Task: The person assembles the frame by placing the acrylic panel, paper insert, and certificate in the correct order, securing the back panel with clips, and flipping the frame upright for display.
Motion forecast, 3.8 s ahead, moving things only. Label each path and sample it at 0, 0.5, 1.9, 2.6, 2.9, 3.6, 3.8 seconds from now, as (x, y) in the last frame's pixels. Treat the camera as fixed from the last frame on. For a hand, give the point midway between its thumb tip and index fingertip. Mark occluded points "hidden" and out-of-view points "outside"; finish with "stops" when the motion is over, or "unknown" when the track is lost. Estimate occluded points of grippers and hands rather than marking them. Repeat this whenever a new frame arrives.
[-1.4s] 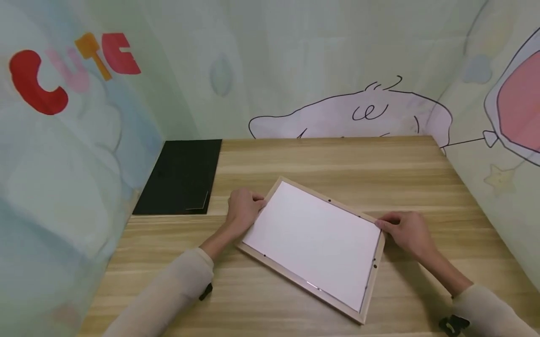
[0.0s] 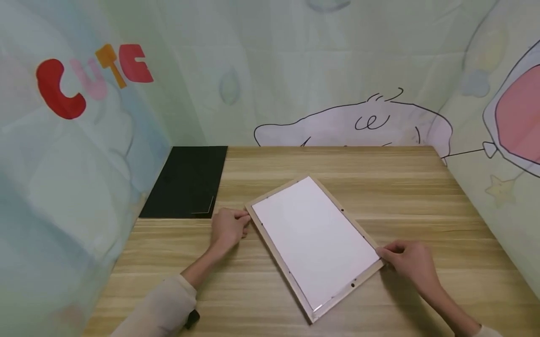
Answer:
left hand: (241, 215) (245, 211) (255, 209) (257, 208) (257, 208) (246, 213) (229, 212)
right hand: (367, 250) (358, 269) (350, 272) (351, 274) (351, 273) (348, 229) (315, 195)

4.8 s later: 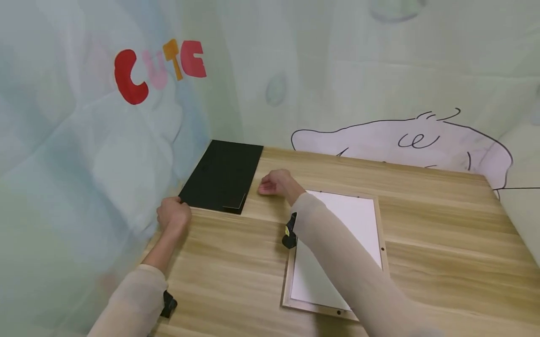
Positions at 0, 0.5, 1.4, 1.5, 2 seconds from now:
right hand: (252, 180) (248, 184) (242, 185) stops

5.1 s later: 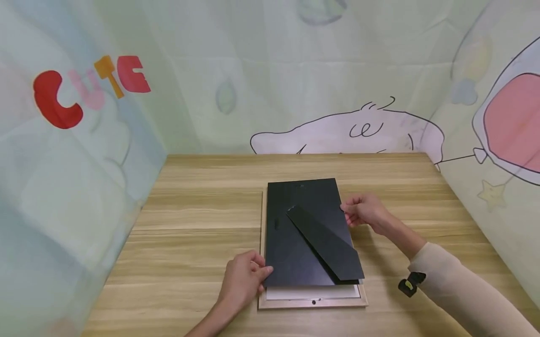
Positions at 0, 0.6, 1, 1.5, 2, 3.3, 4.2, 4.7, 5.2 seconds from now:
black back panel with stand: (308, 230) (308, 238) (309, 243) stops
left hand: (259, 266) (262, 274) (262, 277) (259, 273) (258, 272) (257, 271) (262, 251) (260, 261) (259, 244)
right hand: (330, 209) (330, 214) (330, 218) (328, 218) (327, 218) (330, 221) (325, 198) (320, 197) (316, 195)

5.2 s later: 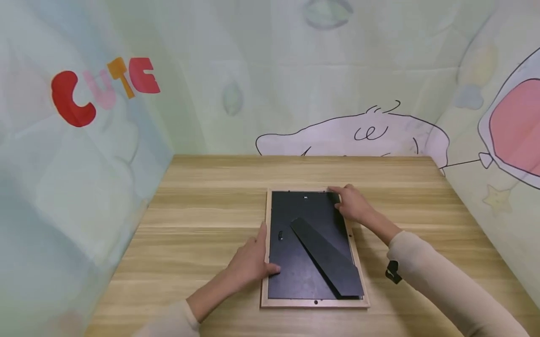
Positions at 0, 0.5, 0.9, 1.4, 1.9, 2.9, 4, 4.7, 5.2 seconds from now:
left hand: (263, 243) (268, 226) (269, 226) (270, 226) (270, 226) (264, 231) (264, 243) (263, 256) (264, 262)
right hand: (320, 196) (321, 196) (320, 195) (321, 195) (322, 193) (315, 189) (314, 191) (277, 191) (276, 191)

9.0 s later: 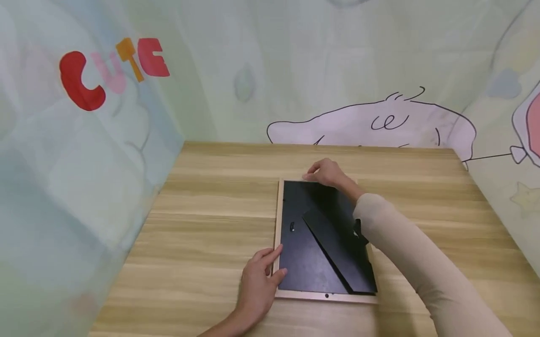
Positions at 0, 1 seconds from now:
left hand: (274, 255) (326, 285)
right hand: (296, 176) (353, 223)

